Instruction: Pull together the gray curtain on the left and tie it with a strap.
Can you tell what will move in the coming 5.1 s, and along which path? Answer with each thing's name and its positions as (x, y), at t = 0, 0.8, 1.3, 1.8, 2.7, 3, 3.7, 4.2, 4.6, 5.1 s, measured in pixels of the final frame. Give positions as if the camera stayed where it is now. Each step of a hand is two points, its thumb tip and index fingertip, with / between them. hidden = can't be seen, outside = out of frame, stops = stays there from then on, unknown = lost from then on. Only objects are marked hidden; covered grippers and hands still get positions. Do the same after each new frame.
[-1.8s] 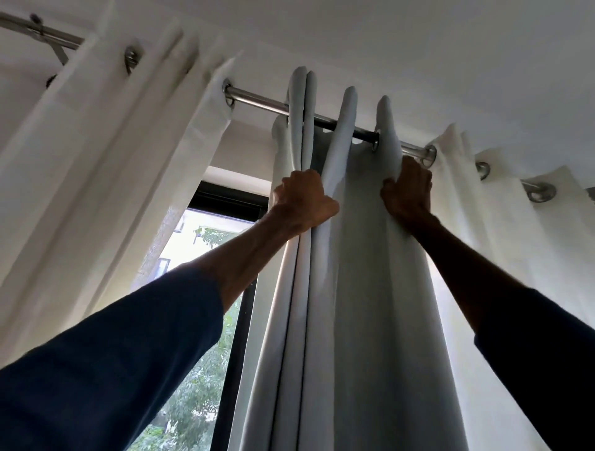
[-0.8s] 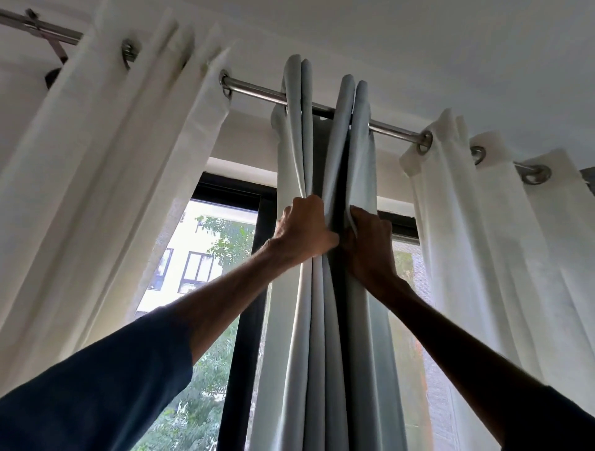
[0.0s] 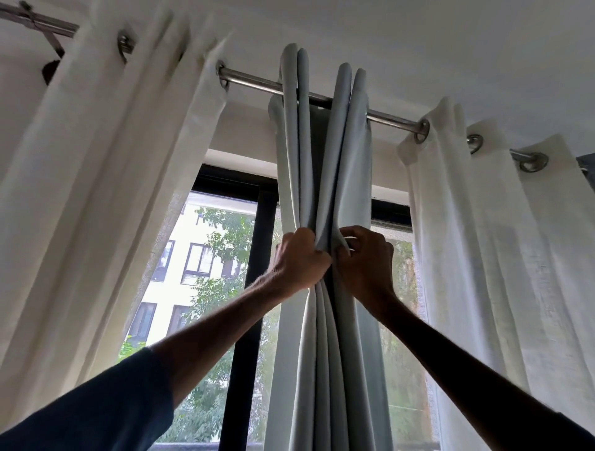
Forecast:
gray curtain: (325, 279) (322, 294) (310, 284) (314, 316) (327, 387) (326, 433) outside outside outside outside
left hand: (315, 256)/(309, 259) (321, 247)/(304, 242) (321, 249)/(313, 238) (316, 282)/(303, 263) outside outside outside outside outside outside
right hand: (340, 247)/(334, 234) (349, 263)/(359, 252) (334, 252)/(307, 260) (321, 289)/(314, 295) outside outside outside outside outside outside

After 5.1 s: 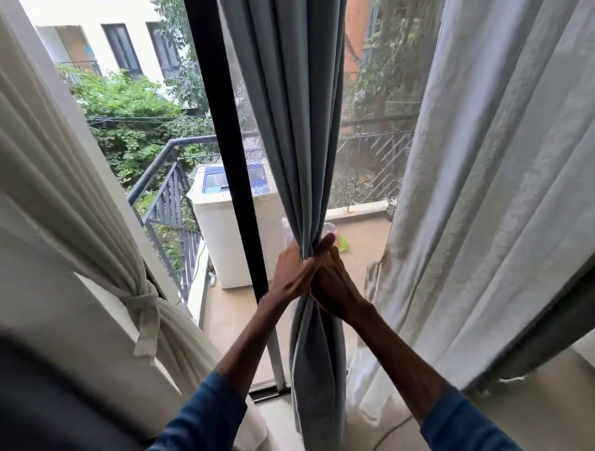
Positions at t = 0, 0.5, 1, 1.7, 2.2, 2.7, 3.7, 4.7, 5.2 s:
gray curtain: (297, 135) (291, 130) (296, 126) (293, 130) (293, 132) (282, 135) (283, 138) (288, 130) (292, 125)
gray fabric strap: hidden hidden hidden (313, 278) (312, 286) (314, 291) (340, 282) (298, 280) (284, 290)
left hand: (328, 235)/(319, 255) (308, 238)/(307, 246) (308, 240)/(308, 238) (300, 241)/(304, 236) (301, 248)/(305, 248) (290, 243)/(288, 239) (298, 245)/(288, 258) (298, 258)/(291, 259) (291, 246)/(288, 249)
right hand: (311, 265)/(311, 243) (342, 282)/(327, 274) (324, 272)/(318, 258) (309, 276)/(306, 257) (304, 298)/(311, 294) (315, 286)/(313, 289) (334, 281)/(335, 280) (300, 258)/(291, 262) (282, 278)/(287, 278)

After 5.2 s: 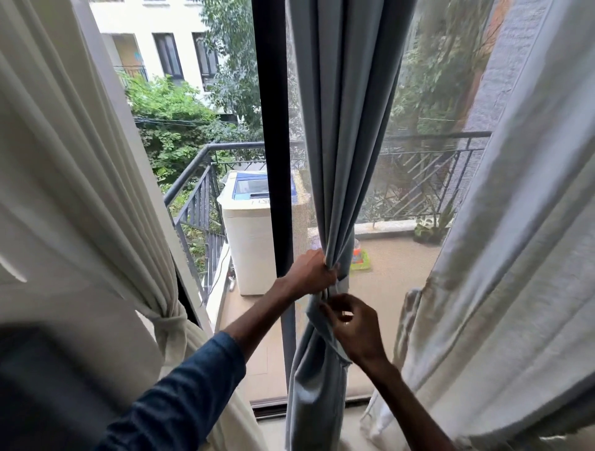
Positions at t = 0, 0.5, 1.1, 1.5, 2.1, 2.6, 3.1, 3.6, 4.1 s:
gray curtain: (344, 144) (329, 143) (324, 149) (326, 150) (329, 152) (327, 150) (329, 151) (340, 153) (346, 154)
gray fabric strap: (322, 318) (336, 296) (353, 296) (354, 303) (354, 302) (349, 307) (328, 325) (337, 318) (338, 317)
left hand: (331, 270)/(327, 272) (323, 261)/(319, 259) (334, 271)/(336, 268) (337, 278)/(341, 274) (342, 285)/(339, 281) (334, 280)/(320, 279) (329, 284)/(325, 287) (340, 288)/(329, 290) (337, 285)/(333, 288)
right hand: (321, 304)/(326, 305) (346, 306)/(344, 312) (380, 292)/(378, 300) (376, 303)/(374, 305) (376, 275)/(368, 275) (364, 268)/(362, 260) (338, 298)/(327, 286) (339, 283)/(343, 276) (342, 300)/(350, 297)

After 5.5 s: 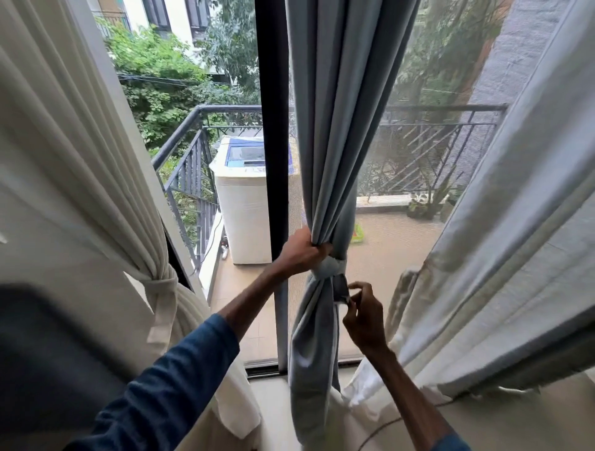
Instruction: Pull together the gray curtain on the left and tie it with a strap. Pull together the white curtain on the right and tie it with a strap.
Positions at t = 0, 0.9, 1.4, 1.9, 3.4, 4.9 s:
gray fabric strap: (332, 270) (333, 272) (339, 255) (340, 258) hidden hidden
left hand: (328, 248)/(321, 251) (342, 253)/(330, 252) (356, 262)/(337, 247) (348, 264)/(333, 263) unknown
right hand: (355, 307)/(351, 288) (333, 284)/(332, 287) (338, 282)/(341, 276) (356, 268)/(358, 258) unknown

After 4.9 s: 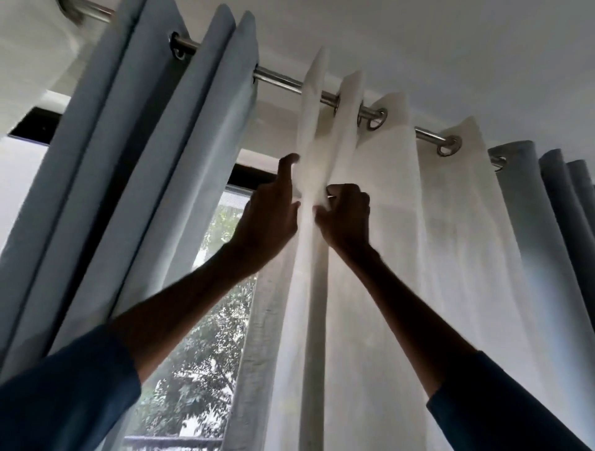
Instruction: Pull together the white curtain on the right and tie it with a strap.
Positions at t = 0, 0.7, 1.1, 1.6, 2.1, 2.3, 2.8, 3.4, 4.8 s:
sheer white curtain: (395, 270) (414, 315) (410, 305) (395, 298) (367, 313) (381, 322) (423, 328) (429, 331) (422, 371)
left hand: (300, 204)/(299, 164) (322, 237)/(319, 268) (310, 258)/(295, 269) (297, 255)/(283, 268) (282, 248)/(276, 256) (297, 265)/(298, 259) (319, 302)/(328, 313) (329, 290)/(315, 304) (336, 304)/(333, 253)
right hand: (321, 212)/(327, 210) (325, 275)/(324, 272) (331, 297)/(333, 293) (400, 252)/(409, 261) (320, 223)/(316, 226) (340, 254)/(342, 270) (372, 318)/(354, 320) (412, 285)/(463, 284) (346, 324)/(342, 335)

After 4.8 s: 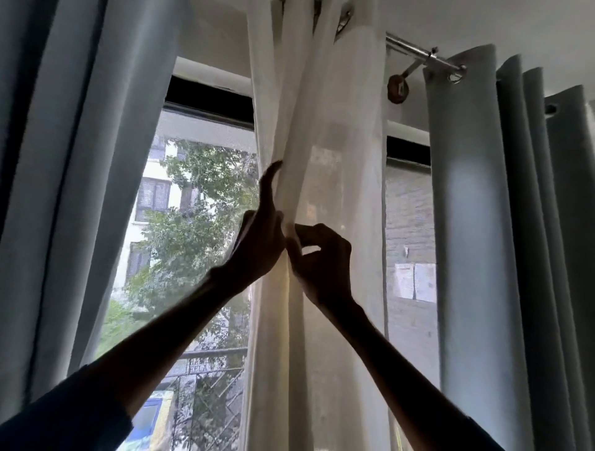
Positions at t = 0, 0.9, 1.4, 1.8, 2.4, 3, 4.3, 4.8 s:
sheer white curtain: (316, 232) (319, 247) (283, 238) (266, 254) (273, 277) (278, 430) (279, 398) (278, 394)
left hand: (281, 211)/(274, 162) (285, 222)/(271, 235) (249, 213)/(248, 216) (274, 224)/(266, 226) (287, 222)/(263, 198) (279, 408)/(252, 357) outside outside
right hand: (289, 227)/(286, 237) (353, 227)/(386, 215) (310, 223)/(341, 214) (265, 250)/(263, 234) (285, 240)/(274, 242) (284, 450)/(282, 444) outside outside

